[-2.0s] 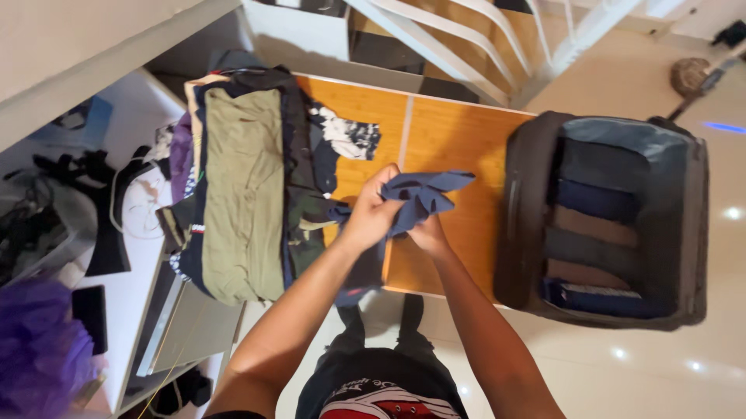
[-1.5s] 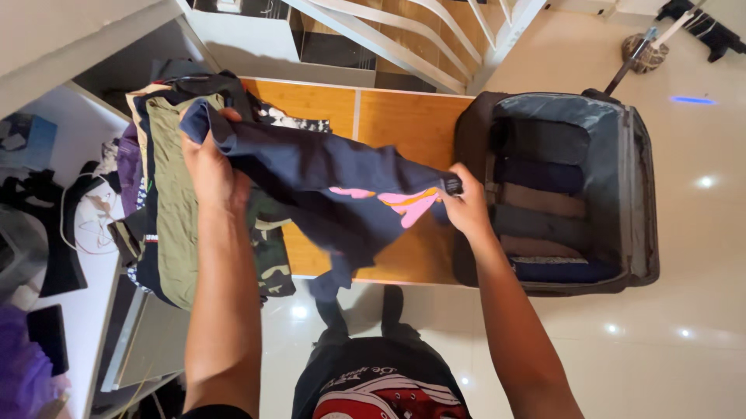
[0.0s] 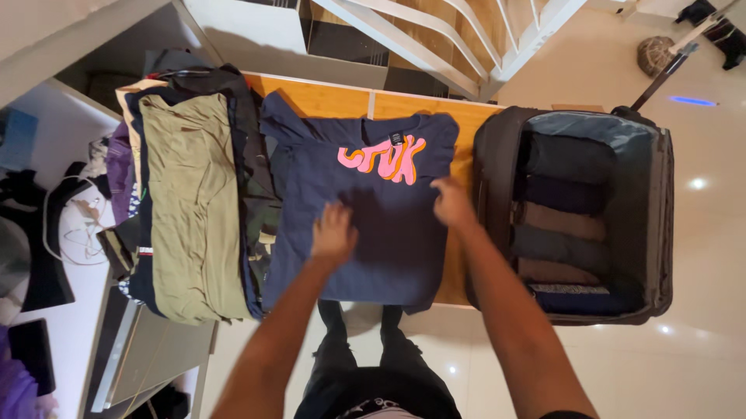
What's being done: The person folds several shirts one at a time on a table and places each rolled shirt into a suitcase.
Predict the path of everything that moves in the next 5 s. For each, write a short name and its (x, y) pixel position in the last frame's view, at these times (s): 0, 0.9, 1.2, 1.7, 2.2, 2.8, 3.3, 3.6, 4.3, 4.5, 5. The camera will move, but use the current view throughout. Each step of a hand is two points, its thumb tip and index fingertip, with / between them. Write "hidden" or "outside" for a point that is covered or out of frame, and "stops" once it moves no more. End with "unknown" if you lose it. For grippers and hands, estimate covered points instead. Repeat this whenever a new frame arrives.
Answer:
navy T-shirt with pink lettering: (361, 209) (352, 199) (354, 196) (358, 200) (358, 194) (352, 200) (340, 203) (339, 202) (337, 201) (338, 202) (373, 193)
left hand: (352, 230)/(345, 205) (406, 287)/(397, 257) (410, 287)/(402, 259) (439, 317)/(432, 290) (436, 315)/(435, 303) (405, 310)/(402, 305) (358, 304)/(353, 305) (359, 307)/(355, 308) (355, 303)/(348, 295) (390, 304)/(385, 276) (440, 302)/(427, 266)
right hand: (443, 193)/(434, 180) (363, 125)/(353, 97) (413, 155)/(429, 131) (439, 162)/(454, 152) (451, 153)/(451, 140) (425, 133)/(431, 116) (404, 152)/(424, 128) (407, 147)/(416, 123) (405, 168)/(404, 147) (386, 170)/(386, 145) (418, 165)/(421, 140)

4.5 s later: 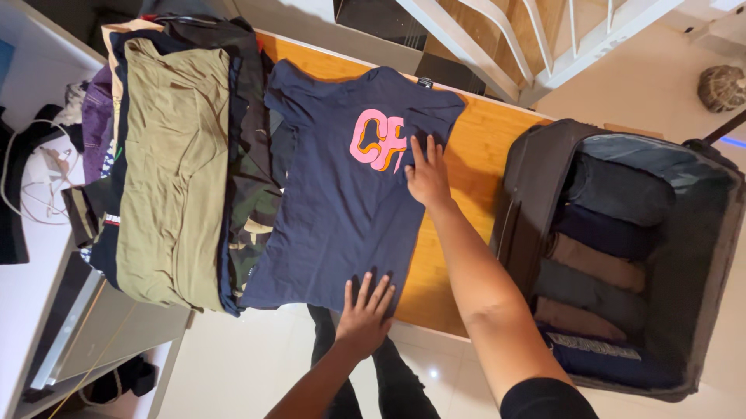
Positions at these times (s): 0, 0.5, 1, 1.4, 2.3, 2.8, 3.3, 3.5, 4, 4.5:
navy T-shirt with pink lettering: (350, 196) (390, 191) (393, 203) (395, 190) (410, 205) (416, 211) (413, 212) (421, 211) (424, 195) (417, 206)
left hand: (390, 318)/(389, 286) (446, 326)/(437, 283) (339, 274)/(325, 246) (321, 280)/(312, 259) (372, 316)/(368, 305) (379, 325)/(378, 314) (378, 314)/(367, 304) (371, 291)/(355, 271) (371, 291)/(360, 277) (352, 297)/(340, 284)
right hand: (408, 167)/(414, 139) (445, 167)/(453, 140) (354, 155)/(345, 138) (321, 140)/(313, 121) (465, 107)/(468, 107) (489, 123)/(495, 115) (430, 183)/(439, 166) (438, 245)/(461, 227) (418, 306)/(425, 298) (416, 316)/(430, 307)

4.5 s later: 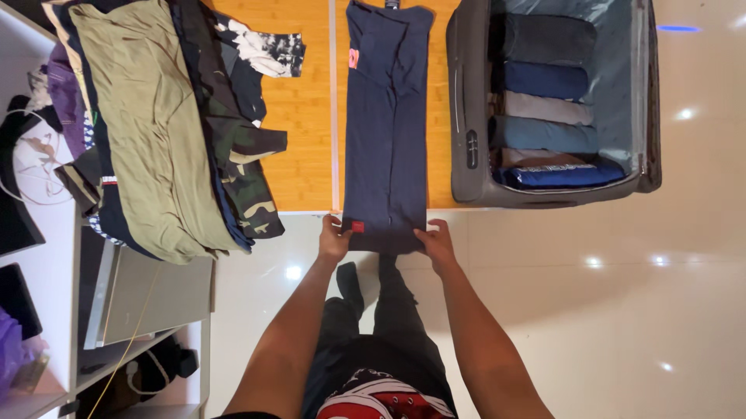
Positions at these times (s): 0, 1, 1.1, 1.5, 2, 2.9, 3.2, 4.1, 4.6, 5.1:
navy T-shirt with pink lettering: (387, 130) (389, 129) (390, 129) (392, 129) (388, 125) (395, 112) (397, 114) (396, 102) stops
left hand: (352, 231)/(338, 223) (353, 227)/(348, 232) (353, 223)/(348, 228) (366, 242)/(356, 219) (374, 232)/(378, 227) (380, 211)/(384, 204) (386, 205)/(388, 188) (383, 187)/(389, 165) (384, 168)/(385, 147) (384, 154)/(381, 146)
right hand: (413, 231)/(425, 222) (418, 238)/(418, 234) (417, 233)/(420, 236) (419, 231)/(424, 232) (416, 226)/(421, 233) (402, 224)/(403, 203) (399, 210)/(404, 196) (408, 175)/(406, 161) (403, 169)/(401, 153) (400, 164)/(399, 138)

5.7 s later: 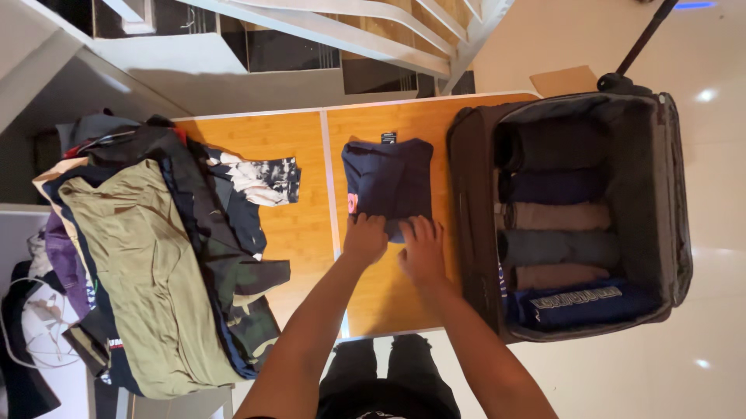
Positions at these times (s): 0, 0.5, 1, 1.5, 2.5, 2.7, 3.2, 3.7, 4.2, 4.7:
navy T-shirt with pink lettering: (389, 192) (390, 193) (390, 190) (382, 196) (415, 235) (469, 223) (462, 199) (466, 182) (466, 188) hidden
left hand: (383, 235)/(380, 224) (382, 231)/(384, 214) (381, 225)/(379, 200) (370, 200)/(364, 187) (420, 188)/(423, 173) (481, 179)/(496, 161) (484, 167)/(489, 158) (453, 197)/(453, 170) (464, 175)/(459, 154) (362, 230)/(350, 186)
right hand: (405, 247)/(403, 222) (403, 229)/(401, 214) (403, 213)/(401, 195) (393, 215)/(394, 190) (421, 260)/(423, 252) (465, 250)/(466, 235) (449, 216)/(456, 202) (460, 212)/(473, 193) (454, 235)/(458, 209) (436, 243)/(439, 214)

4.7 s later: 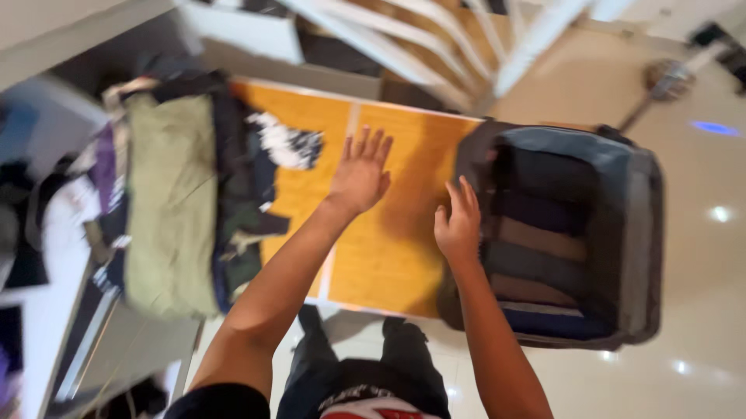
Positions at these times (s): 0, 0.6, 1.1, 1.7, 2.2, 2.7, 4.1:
olive green T-shirt: (171, 207) (171, 207) (180, 193) (189, 192) (207, 192) (326, 209) (351, 193)
left hand: (383, 178)/(383, 139) (226, 232)/(204, 213) (212, 232)/(200, 223) (206, 229)/(201, 225) (257, 248)/(252, 239) (307, 270)/(307, 255) (310, 283)/(298, 257)
right hand: (440, 210)/(448, 186) (280, 269)/(273, 245) (260, 281)/(254, 260) (275, 274)/(270, 258) (272, 222)/(269, 225) (390, 152)/(389, 148) (417, 223)/(423, 206)

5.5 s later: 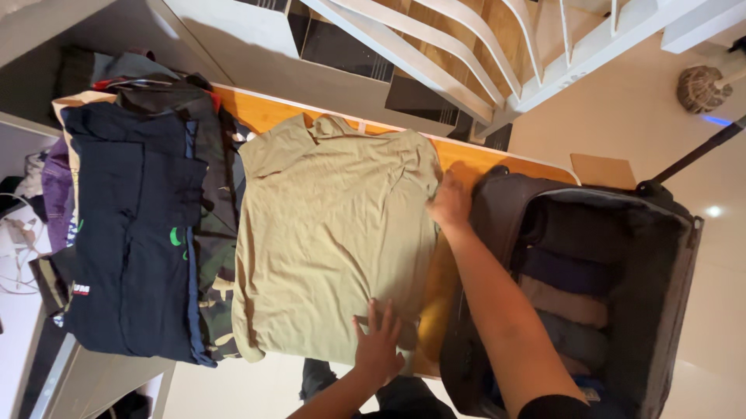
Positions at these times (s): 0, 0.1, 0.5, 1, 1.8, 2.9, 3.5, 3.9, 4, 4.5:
olive green T-shirt: (338, 239) (336, 238) (341, 236) (336, 234) (333, 233) (313, 241) (309, 235) (325, 227) (330, 221) (355, 233)
left hand: (400, 359)/(399, 317) (399, 362)/(396, 320) (404, 371)/(421, 337) (407, 371)/(414, 364) (381, 365)/(378, 352) (323, 364)/(315, 368) (335, 366)/(326, 349) (390, 370)/(388, 329) (401, 374)/(402, 334) (341, 309)/(331, 290)
right hand: (429, 199)/(448, 176) (431, 200)/(442, 188) (442, 193)/(455, 173) (435, 201)/(452, 178) (452, 170)/(458, 161) (373, 172)/(379, 159) (384, 179)/(376, 157) (401, 176)/(391, 147) (408, 174)/(397, 144) (382, 167)/(374, 143)

